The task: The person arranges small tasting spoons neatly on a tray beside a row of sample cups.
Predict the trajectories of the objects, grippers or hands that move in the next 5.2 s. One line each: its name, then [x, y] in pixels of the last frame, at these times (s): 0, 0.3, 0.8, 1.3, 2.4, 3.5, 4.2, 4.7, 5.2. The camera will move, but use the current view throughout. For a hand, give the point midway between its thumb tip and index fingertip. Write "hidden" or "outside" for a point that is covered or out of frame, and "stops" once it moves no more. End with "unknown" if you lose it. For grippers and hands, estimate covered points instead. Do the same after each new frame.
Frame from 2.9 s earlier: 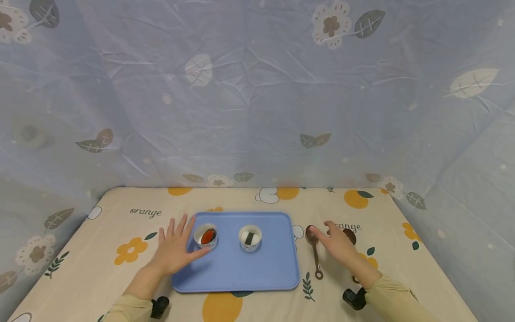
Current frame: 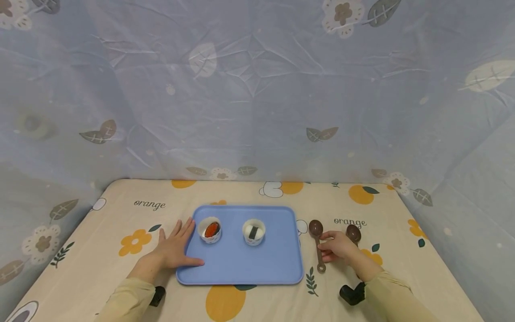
brown spoon: [318, 243] [316, 242] [315, 239] [310, 236] [275, 232] [242, 235] [233, 239] [229, 242] [227, 246]
right hand: [310, 240] [308, 239] [305, 235] [300, 232] [266, 228] [235, 231] [226, 235] [223, 239] [220, 242]

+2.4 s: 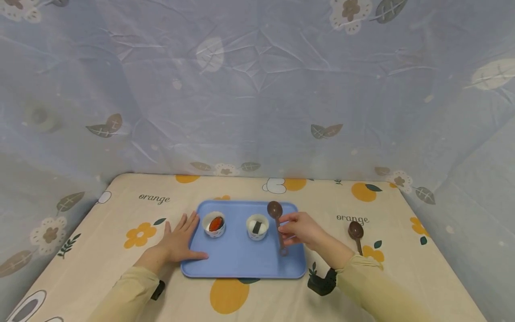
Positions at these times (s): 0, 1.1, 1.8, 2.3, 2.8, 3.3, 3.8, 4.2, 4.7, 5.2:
brown spoon: [279, 227] [246, 230] [237, 234] [233, 237] [231, 241] stops
right hand: [270, 223] [239, 226] [230, 230] [227, 233] [224, 237] [225, 239] [225, 240] [225, 238] stops

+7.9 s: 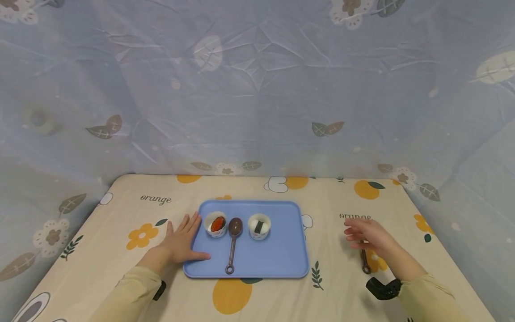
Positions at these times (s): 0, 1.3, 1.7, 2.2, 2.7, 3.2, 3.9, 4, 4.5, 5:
brown spoon: [362, 244] [362, 244] [362, 244] [361, 244] [358, 242] [355, 240] [349, 236] [349, 236] [340, 232] [328, 230]
right hand: [333, 221] [354, 236] [351, 238] [347, 240] [346, 239] [343, 237] [336, 232] [335, 231] [327, 229] [316, 226]

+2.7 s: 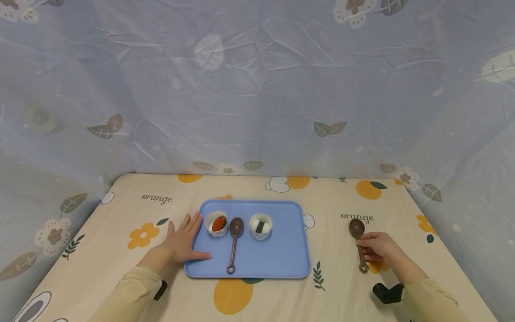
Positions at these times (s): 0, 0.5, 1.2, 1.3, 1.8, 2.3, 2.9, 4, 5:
brown spoon: [360, 243] [357, 241] [351, 237] [350, 236] [341, 233] [330, 231] [317, 230] [304, 233] [292, 234]
right hand: [347, 239] [345, 237] [338, 233] [337, 232] [329, 229] [318, 226] [306, 226] [293, 227] [282, 229]

